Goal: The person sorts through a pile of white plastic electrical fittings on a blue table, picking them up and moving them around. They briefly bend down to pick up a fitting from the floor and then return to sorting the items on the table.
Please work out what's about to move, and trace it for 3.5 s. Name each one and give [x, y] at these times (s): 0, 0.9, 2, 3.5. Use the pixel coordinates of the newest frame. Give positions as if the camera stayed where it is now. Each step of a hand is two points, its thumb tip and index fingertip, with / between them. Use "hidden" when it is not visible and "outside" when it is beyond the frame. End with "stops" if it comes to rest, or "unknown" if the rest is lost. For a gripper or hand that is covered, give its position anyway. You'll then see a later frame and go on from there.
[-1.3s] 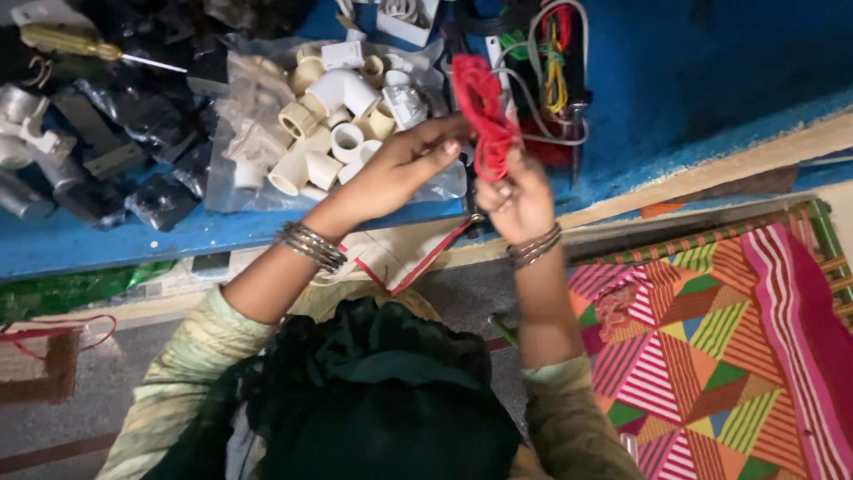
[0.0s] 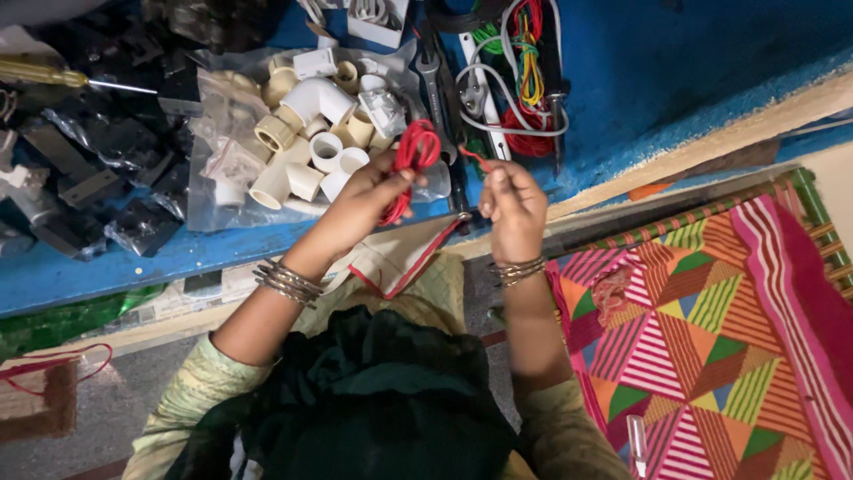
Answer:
coiled red wire bundle: [413, 160] [439, 106] [479, 67] [480, 60]
left hand: [411, 173]/[421, 163] [433, 134]/[426, 117] [496, 83]/[501, 83] [243, 201]/[185, 142]
right hand: [498, 170]/[487, 164] [520, 48]/[525, 48] [545, 62]/[537, 50] [359, 174]/[376, 97]

